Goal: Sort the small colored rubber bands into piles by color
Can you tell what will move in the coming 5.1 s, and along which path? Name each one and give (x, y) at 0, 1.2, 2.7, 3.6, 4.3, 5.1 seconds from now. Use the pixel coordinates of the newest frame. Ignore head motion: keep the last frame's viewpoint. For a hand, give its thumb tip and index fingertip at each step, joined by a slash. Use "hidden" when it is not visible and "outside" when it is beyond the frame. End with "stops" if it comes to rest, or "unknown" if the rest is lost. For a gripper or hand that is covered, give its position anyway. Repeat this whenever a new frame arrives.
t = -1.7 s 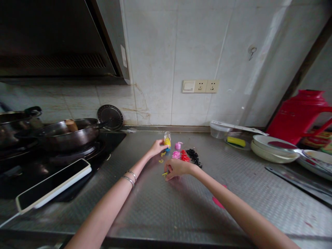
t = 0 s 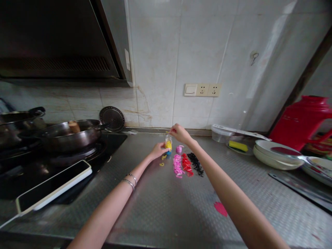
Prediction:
small bunch of yellow rubber bands: (163, 160) (163, 160) (163, 158) (163, 156) (170, 133) hidden
left hand: (170, 150)/(171, 147) (171, 150)/(171, 144) (165, 157)/(162, 157) (162, 157)/(162, 158) (168, 133)/(168, 134) (169, 134)/(169, 135)
right hand: (170, 133)/(171, 133) (169, 144)/(170, 141) stops

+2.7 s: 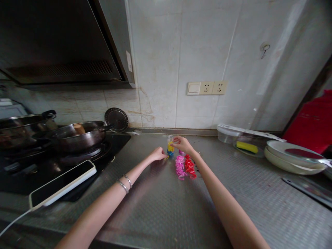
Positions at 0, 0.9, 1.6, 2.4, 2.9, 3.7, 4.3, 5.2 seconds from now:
small bunch of yellow rubber bands: (165, 158) (165, 157) (171, 133) hidden hidden hidden hidden hidden
left hand: (167, 157)/(164, 158) (164, 158)/(164, 158) (169, 134)/(170, 135) (170, 135)/(171, 135) (170, 149)/(172, 139) (173, 150)/(173, 147) stops
right hand: (171, 145)/(173, 141) (171, 145)/(173, 141) (171, 145)/(173, 141) (171, 144)/(172, 140) (171, 144)/(173, 140) (183, 141)/(181, 138) (183, 183)/(180, 172) (183, 175)/(184, 173)

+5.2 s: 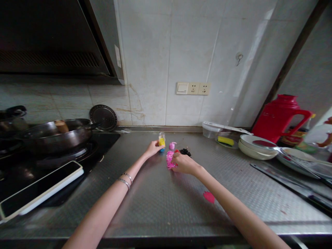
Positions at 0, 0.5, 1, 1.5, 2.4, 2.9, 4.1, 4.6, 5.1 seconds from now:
bunch of pink rubber bands: (171, 165) (170, 164) (169, 147) (161, 132) (161, 134) (162, 135) (162, 139) stops
right hand: (174, 168)/(174, 166) (173, 165)/(173, 165) (171, 147)/(171, 148) (163, 132)/(163, 133) (163, 134)/(162, 134) (163, 134)/(161, 133) (163, 131)/(160, 131) (171, 132)/(166, 132) (174, 154)/(171, 151)

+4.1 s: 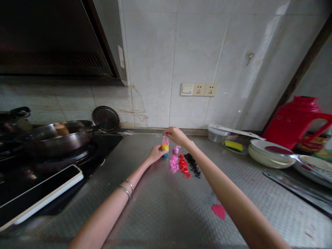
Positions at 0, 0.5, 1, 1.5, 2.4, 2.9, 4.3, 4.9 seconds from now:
bunch of pink rubber bands: (174, 158) (174, 158) (174, 158) (174, 158) (173, 153) (170, 139) (166, 137) (165, 140)
right hand: (167, 135)/(163, 135) (176, 136)/(170, 135) (178, 159)/(175, 156) (176, 159)/(174, 157) (175, 153)/(175, 154) (173, 139)/(172, 139) (168, 136)/(165, 137) (170, 134)/(169, 134)

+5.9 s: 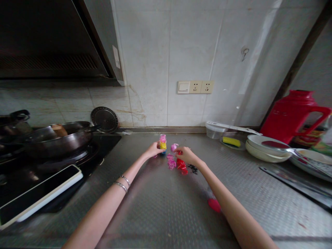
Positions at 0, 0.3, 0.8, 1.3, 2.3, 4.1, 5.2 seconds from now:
pink rubber band: (155, 157) (155, 157) (155, 156) (156, 135) hidden hidden hidden
left hand: (165, 151)/(165, 146) (164, 153)/(163, 146) (157, 158)/(155, 158) (157, 135)/(156, 137) (164, 140)/(161, 130) (165, 148)/(165, 146) (166, 149)/(165, 145)
right hand: (178, 155)/(173, 153) (179, 155)/(175, 152) (180, 155)/(176, 152) (181, 155)/(177, 153) (180, 158)/(176, 155) (160, 135)/(160, 138) (172, 169)/(171, 164)

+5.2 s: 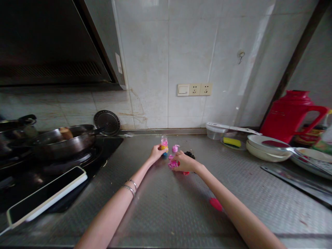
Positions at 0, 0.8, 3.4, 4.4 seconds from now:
bunch of pink rubber bands: (173, 165) (173, 156) (164, 142) (164, 142)
right hand: (173, 169)/(172, 164) (171, 155)/(171, 155) unknown

